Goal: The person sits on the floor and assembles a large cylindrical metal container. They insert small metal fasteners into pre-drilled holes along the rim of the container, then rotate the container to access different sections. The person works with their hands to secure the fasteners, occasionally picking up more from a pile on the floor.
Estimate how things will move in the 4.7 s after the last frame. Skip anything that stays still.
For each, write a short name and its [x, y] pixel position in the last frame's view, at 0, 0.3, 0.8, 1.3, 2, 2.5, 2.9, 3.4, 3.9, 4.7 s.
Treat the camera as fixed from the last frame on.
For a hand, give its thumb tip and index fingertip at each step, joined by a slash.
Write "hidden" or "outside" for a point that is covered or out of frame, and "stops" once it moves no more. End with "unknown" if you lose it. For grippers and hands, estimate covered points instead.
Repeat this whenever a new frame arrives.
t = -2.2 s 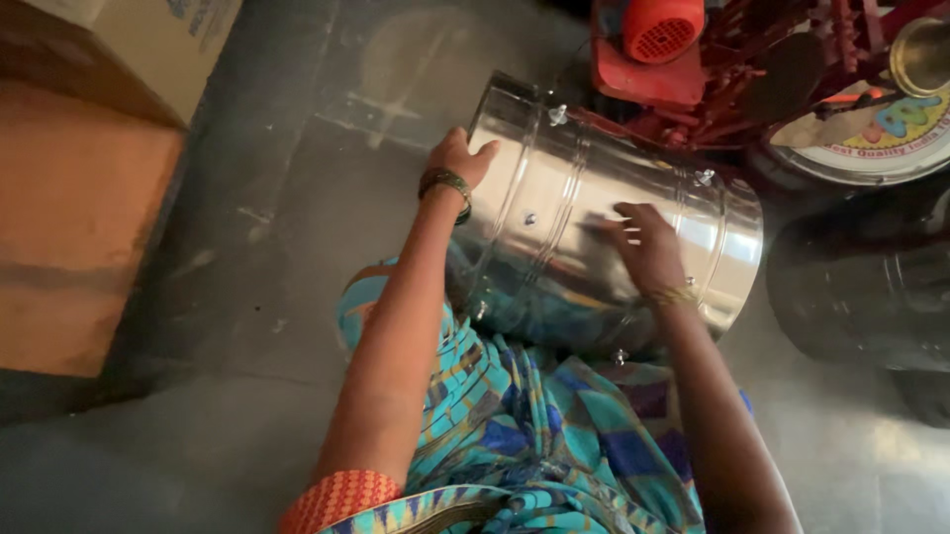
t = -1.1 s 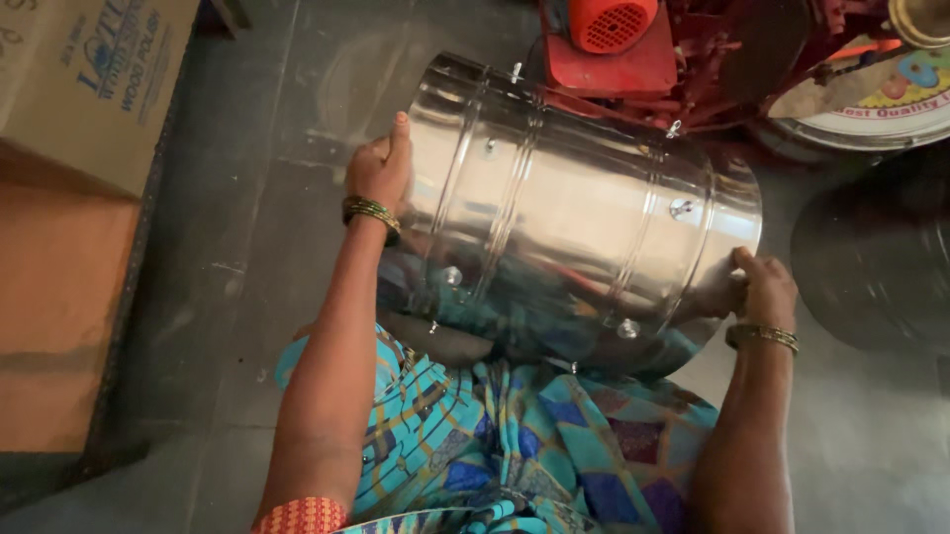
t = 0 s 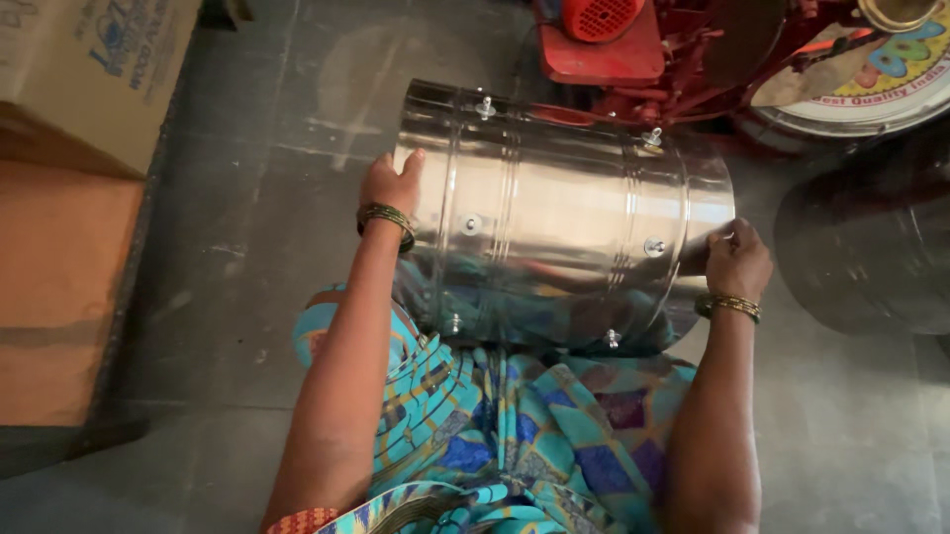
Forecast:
shiny steel cylindrical drum: [561, 220] [552, 220] [545, 212] [540, 207] [522, 205] [518, 202] [530, 206] [523, 201] [536, 202] [545, 249]
left hand: [420, 154]/[391, 159] [421, 160]/[395, 167] [422, 160]/[400, 168] [422, 158]/[402, 163] [420, 163]/[402, 164] [412, 163]/[403, 170] [413, 165]/[405, 173] [414, 165]/[405, 172] [409, 161]/[399, 167] [403, 141]/[394, 151]
right hand: [712, 237]/[724, 235] [695, 253]/[703, 239] [642, 258]/[640, 251] [643, 243]/[657, 259] [478, 241]/[469, 223] [474, 238]/[472, 223] [474, 220]/[491, 226] [465, 233]/[475, 228] [473, 214]/[490, 223] [710, 238]/[726, 240]

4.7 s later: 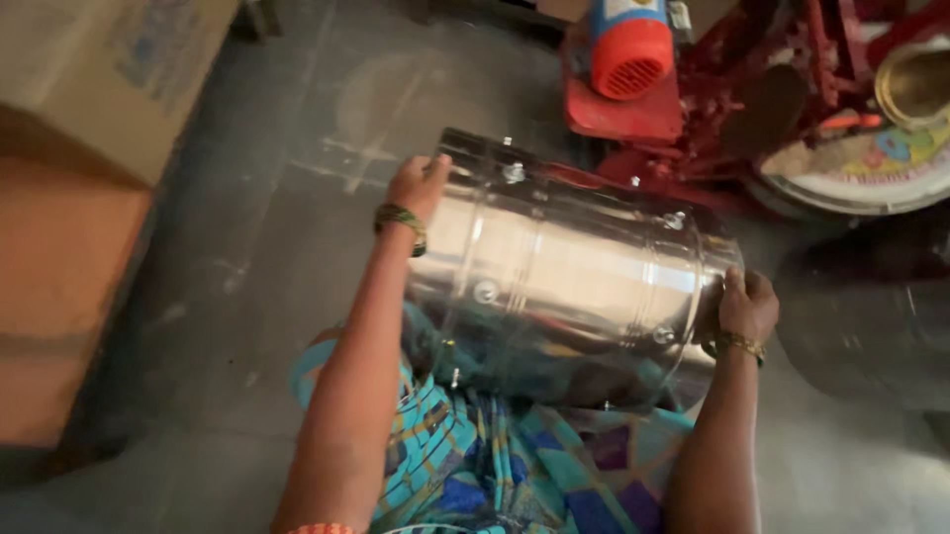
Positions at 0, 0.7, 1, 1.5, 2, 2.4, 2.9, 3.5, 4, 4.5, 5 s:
shiny steel cylindrical drum: [572, 271] [599, 238] [588, 236] [566, 247] [557, 242] [558, 235] [558, 236] [564, 235] [563, 235] [547, 233] [546, 228]
left hand: [446, 155]/[433, 164] [443, 136]/[444, 170] [446, 140]/[441, 183] [463, 173]/[425, 163] [460, 170]/[429, 169] [465, 168]/[435, 165] [466, 169]/[436, 165] [463, 173]/[434, 165] [464, 168]/[435, 160] [465, 172]/[442, 168] [464, 172]/[442, 171]
right hand: [730, 274]/[745, 277] [787, 294]/[757, 308] [751, 286]/[738, 305] [703, 298]/[712, 313] [650, 291]/[653, 287] [660, 295]/[666, 294] [652, 292]/[662, 291] [660, 293]/[671, 295] [653, 278]/[667, 295] [501, 249]/[497, 232] [498, 232]/[513, 240]

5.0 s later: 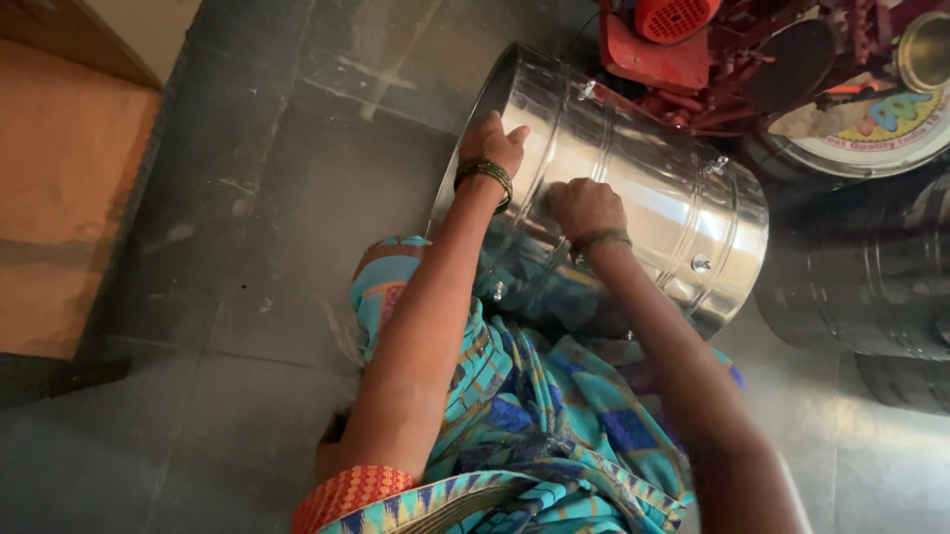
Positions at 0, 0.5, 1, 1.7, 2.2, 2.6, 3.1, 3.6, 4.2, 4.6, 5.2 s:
shiny steel cylindrical drum: [606, 196] [596, 196] [597, 196] [605, 200] [607, 197] [614, 199] [634, 213] [626, 258] [639, 210] [629, 208] [640, 222]
left hand: [527, 129]/[499, 126] [524, 128]/[494, 117] [525, 132]/[497, 127] [523, 132]/[496, 128] [522, 132]/[494, 123] [524, 133]/[493, 121] [522, 133]/[496, 124] [508, 118]/[491, 121] [508, 91]/[485, 145] [526, 114]/[494, 144] [535, 155]/[488, 149]
right hand: [557, 195]/[569, 205] [557, 201]/[563, 200] [557, 194]/[577, 194] [556, 182]/[568, 201] [565, 206]/[561, 203] [567, 207]/[568, 199] [653, 221]/[665, 207] [784, 267]/[780, 266] [808, 269]/[772, 284] [763, 261]/[741, 279] [772, 262]/[791, 250]

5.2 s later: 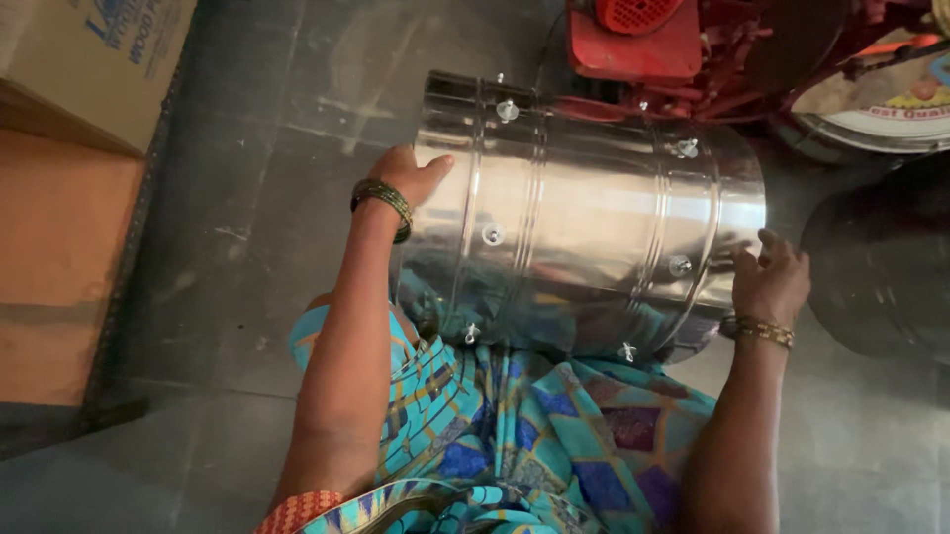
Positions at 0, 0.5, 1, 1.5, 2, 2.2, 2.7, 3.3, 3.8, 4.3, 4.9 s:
shiny steel cylindrical drum: [579, 220] [573, 208] [580, 209] [579, 210] [578, 205] [582, 206] [584, 210] [580, 203] [562, 204] [559, 205] [564, 199]
left hand: [450, 162]/[411, 161] [454, 134]/[409, 118] [454, 141]/[410, 125] [458, 143]/[416, 136] [458, 140]/[419, 135] [458, 140]/[418, 138] [459, 144]/[418, 138] [454, 140]/[413, 131] [456, 145]/[422, 136] stops
right hand: [739, 248]/[761, 232] [668, 258]/[677, 252] [675, 256]/[687, 273] [683, 253]/[666, 281] [703, 258]/[703, 265] [679, 276]/[688, 260] [673, 272]/[692, 275] [658, 249]/[683, 246] [475, 234]/[466, 212] [470, 228]/[475, 221] [477, 230]/[477, 215]

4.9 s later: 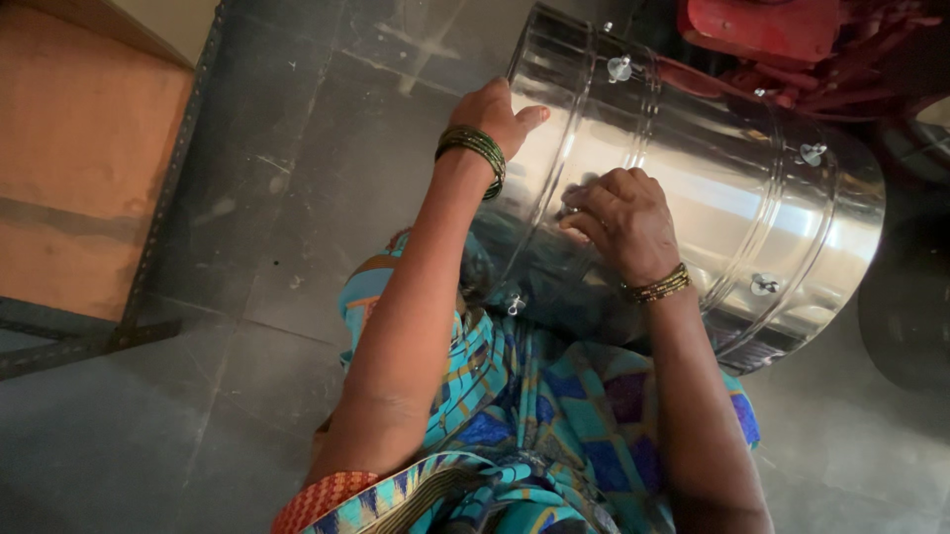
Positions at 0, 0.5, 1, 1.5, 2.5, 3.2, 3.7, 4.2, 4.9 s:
shiny steel cylindrical drum: [671, 190] [669, 193] [672, 194] [675, 192] [679, 190] [687, 197] [675, 219] [691, 179] [663, 189]
left hand: [546, 113]/[504, 101] [544, 111]/[503, 103] [545, 114]/[505, 105] [548, 109]/[506, 92] [544, 108]/[501, 95] [551, 104]/[501, 81] [539, 69]/[500, 75] [531, 52]/[501, 104] [526, 75]/[475, 65]
right hand: [566, 218]/[568, 200] [554, 215]/[580, 208] [564, 223]/[582, 208] [563, 202]/[587, 210] [564, 196]/[578, 209] [749, 180]/[758, 178] [916, 237]/[875, 259] [927, 252]/[878, 264] [815, 294]/[834, 293]

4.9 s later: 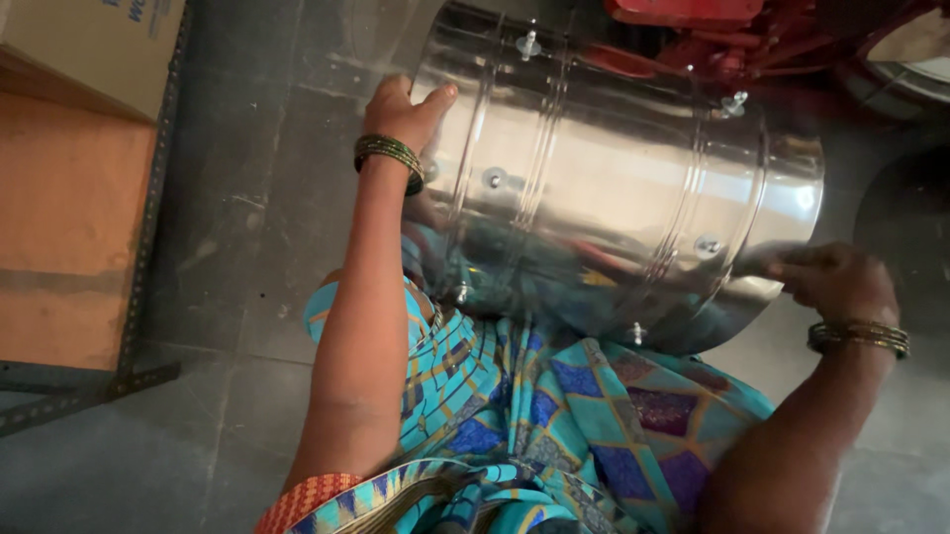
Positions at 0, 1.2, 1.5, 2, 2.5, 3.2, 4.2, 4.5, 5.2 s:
shiny steel cylindrical drum: [606, 178] [606, 188] [607, 188] [604, 185] [602, 183] [564, 170] [528, 168] [521, 167] [510, 168]
left hand: [456, 82]/[409, 78] [446, 93]/[410, 109] [451, 86]/[401, 80] [444, 92]/[394, 81] [440, 95]/[392, 87] [436, 97]/[404, 95] [431, 95]/[406, 96] stops
right hand: [774, 267]/[793, 264] [686, 270]/[720, 283] [691, 263]/[711, 282] [692, 257]/[711, 272] [691, 252]/[705, 273] [545, 235]/[569, 245] [446, 201]/[466, 194] [450, 208]/[468, 184] [461, 193]/[469, 183]

